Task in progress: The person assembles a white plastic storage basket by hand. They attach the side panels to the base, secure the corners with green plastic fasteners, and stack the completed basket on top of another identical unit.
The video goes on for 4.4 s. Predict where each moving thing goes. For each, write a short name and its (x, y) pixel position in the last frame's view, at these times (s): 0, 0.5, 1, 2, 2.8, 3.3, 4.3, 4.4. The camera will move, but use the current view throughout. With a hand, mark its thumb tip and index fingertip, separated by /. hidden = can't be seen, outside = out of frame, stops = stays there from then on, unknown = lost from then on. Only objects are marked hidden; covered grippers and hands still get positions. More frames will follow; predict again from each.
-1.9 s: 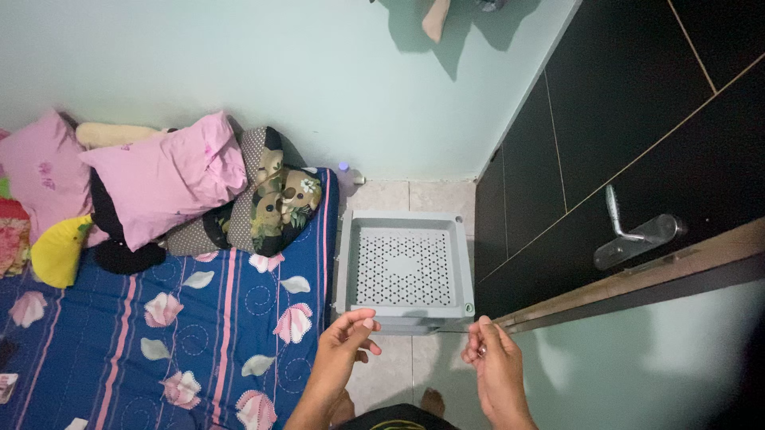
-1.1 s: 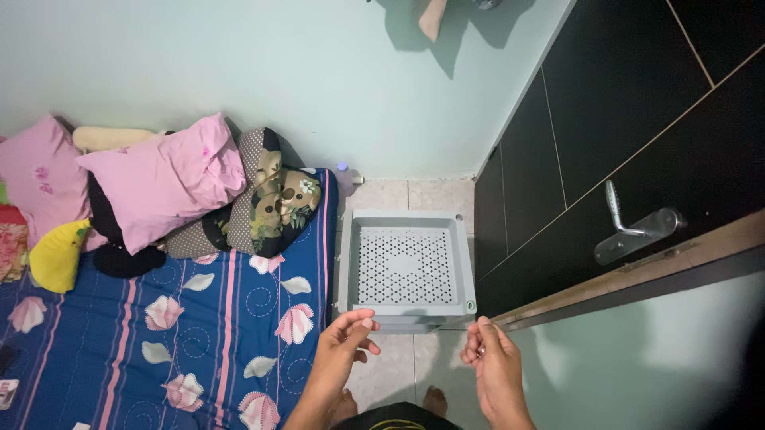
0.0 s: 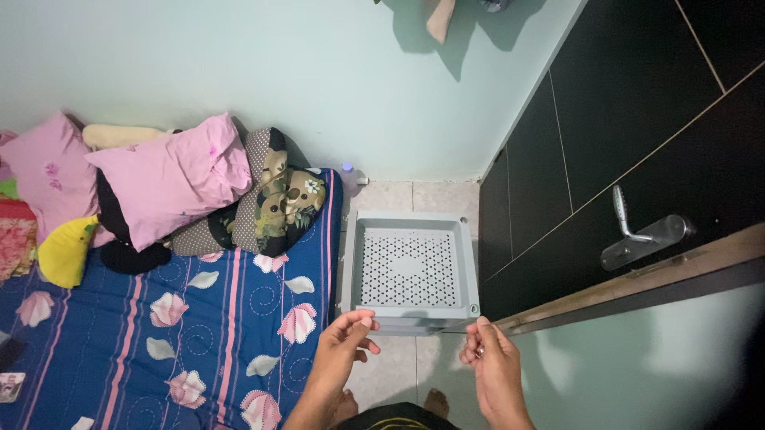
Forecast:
long gray plastic bar with pegs: (349, 264) (349, 264) (349, 264) (320, 240) (327, 245) (328, 241) (391, 314) (404, 329)
left hand: (366, 321)/(374, 319) (374, 330)/(385, 342) (360, 328)/(370, 338) (332, 250)/(327, 242) (337, 258)/(327, 241) (337, 249)/(328, 231) (395, 329)/(388, 302) (407, 340)/(402, 312)
right hand: (483, 322)/(468, 333) (492, 324)/(479, 338) (460, 299)/(450, 313) (328, 299)/(334, 297) (319, 301)/(337, 300) (319, 302)/(337, 300) (385, 389)/(392, 381) (400, 409)/(401, 402)

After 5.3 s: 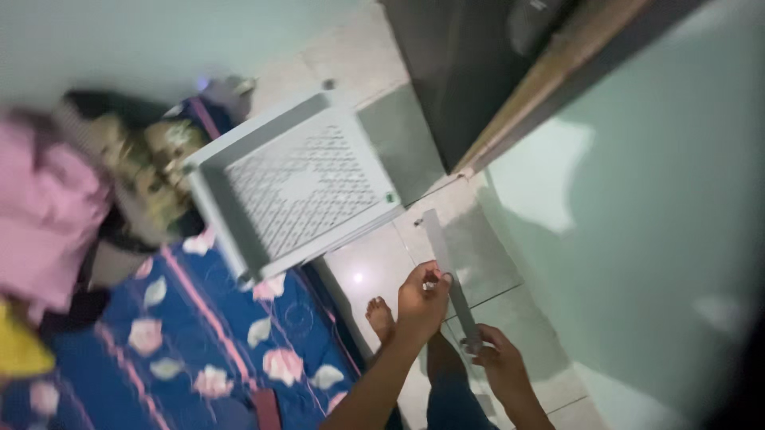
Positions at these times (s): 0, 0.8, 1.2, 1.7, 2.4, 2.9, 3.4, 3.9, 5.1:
gray plastic tiered basket rack: (296, 189) (296, 189) (296, 189) (296, 189) (296, 189) (296, 189) (293, 201) (301, 197) (274, 190)
long gray plastic bar with pegs: (453, 283) (487, 248) (494, 243) (498, 255) stops
left hand: (445, 280)/(441, 275) (476, 229)/(475, 226) (476, 223)/(473, 226) (469, 239)/(473, 241) (412, 273)/(415, 265) (266, 321)/(263, 306) (193, 284)/(176, 279) (220, 283)/(201, 267) (205, 259)/(216, 246)
right hand: (478, 344)/(474, 330) (519, 266)/(517, 267) (520, 251)/(519, 253) (531, 253)/(531, 257) (461, 240)/(471, 240) (371, 245)/(393, 231) (332, 222)/(355, 187) (344, 207)/(362, 180) (191, 243)/(191, 212)

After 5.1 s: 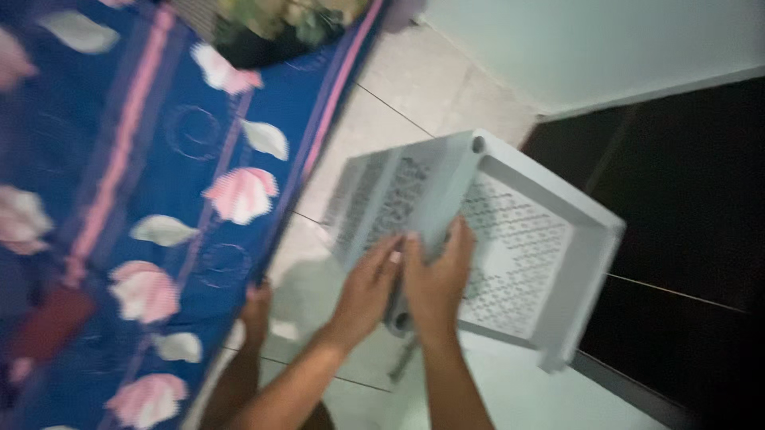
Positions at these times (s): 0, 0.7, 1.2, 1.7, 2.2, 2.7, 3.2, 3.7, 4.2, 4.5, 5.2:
gray plastic tiered basket rack: (472, 239) (452, 248) (455, 241) (458, 240) (474, 245) (484, 240) (476, 254) (416, 289) (390, 314) (388, 317) (393, 314)
left hand: (395, 259)/(399, 239) (415, 259)/(415, 234) (420, 259)/(416, 233) (420, 259)/(418, 229) (414, 259)/(420, 232) (368, 288)/(391, 255) (424, 276)/(418, 244) (425, 310)/(416, 271) (355, 376)/(347, 359) (351, 388)/(343, 363) (446, 364)/(465, 338)
right hand: (416, 236)/(457, 213) (430, 244)/(470, 217) (430, 246)/(465, 226) (432, 246)/(467, 231) (442, 240)/(477, 225) (428, 226)/(466, 208) (560, 341)/(602, 336) (532, 379)/(551, 377) outside outside/(538, 426) (539, 397)/(574, 390)

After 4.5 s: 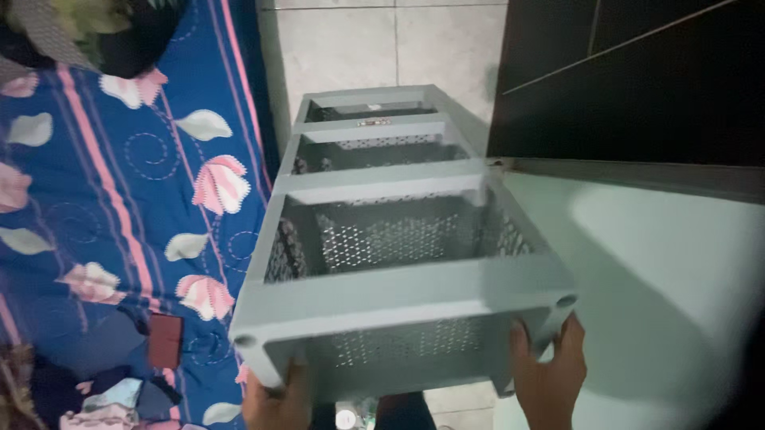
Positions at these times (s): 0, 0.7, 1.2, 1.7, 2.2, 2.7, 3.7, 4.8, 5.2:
gray plastic tiered basket rack: (400, 239) (390, 236) (392, 216) (414, 163) (459, 167) (474, 182) (457, 185) (394, 157) (391, 146)
left hand: (298, 363)/(279, 343) (318, 329)/(315, 295) (332, 138)/(297, 101) (337, 56)/outside (483, 193)/(453, 148) (500, 251)/(488, 233) (514, 243)/(497, 225) (425, 282)/(427, 260) (424, 285)/(408, 241)
right hand: (516, 331)/(557, 307) (512, 290)/(557, 264) (495, 176)/(559, 130) (507, 236)/(532, 218) (476, 242)/(514, 226) (446, 271)/(489, 239) (456, 251)/(489, 231) (473, 224)/(477, 215) (479, 210)/(487, 200)

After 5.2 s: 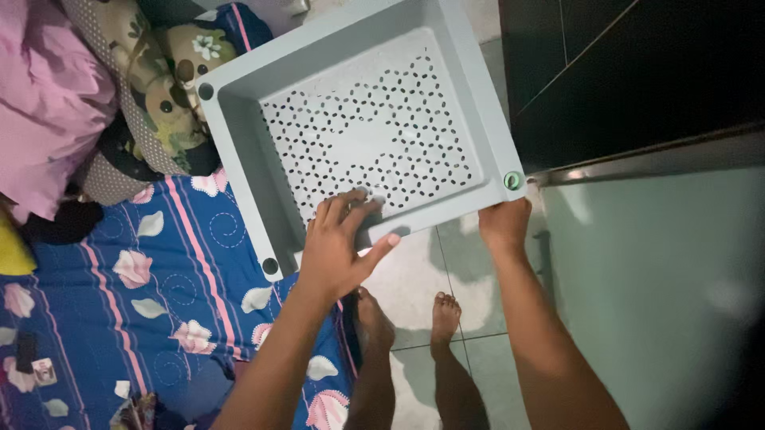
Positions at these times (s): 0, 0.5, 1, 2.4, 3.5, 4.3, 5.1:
gray plastic tiered basket rack: (361, 141) (357, 122) (357, 115) (365, 95) (372, 134) (279, 146) (282, 173)
left hand: (398, 240)/(377, 205) (418, 222)/(415, 187) (421, 201)/(408, 175) (483, 172)/(484, 147) (413, 246)/(400, 220) (286, 268)/(294, 262) (301, 225)/(334, 210)
right hand: (483, 189)/(490, 178) (429, 200)/(417, 204) (412, 162)/(396, 162) (484, 159)/(491, 142) (450, 223)/(454, 213) (269, 268)/(291, 261) (284, 244)/(312, 220)

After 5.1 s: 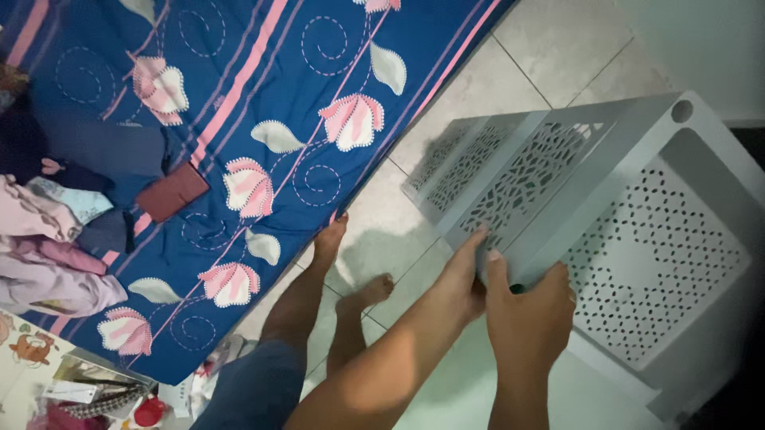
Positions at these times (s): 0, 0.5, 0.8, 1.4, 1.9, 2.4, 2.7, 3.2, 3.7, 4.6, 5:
gray plastic tiered basket rack: (586, 227) (609, 232) (609, 240) (611, 243) (615, 245) (728, 266) (762, 284) (762, 281) (744, 277) outside outside
left hand: (483, 226)/(507, 240) (492, 230)/(516, 240) (494, 235)/(507, 242) (501, 235)/(519, 244) (501, 239)/(517, 244) (482, 219)/(472, 222) (570, 141)/(564, 129) (679, 68)/(692, 87) (689, 85)/(656, 126) (631, 184)/(615, 153) (632, 318)/(601, 210)
right hand: (491, 259)/(534, 274) (505, 265)/(553, 270) (516, 270)/(553, 278) (523, 273)/(558, 282) (534, 276)/(573, 278) (568, 261)/(615, 264) (667, 215)/(749, 216) (680, 125)/outside (679, 126)/(749, 110) (744, 108)/outside (735, 168)/outside

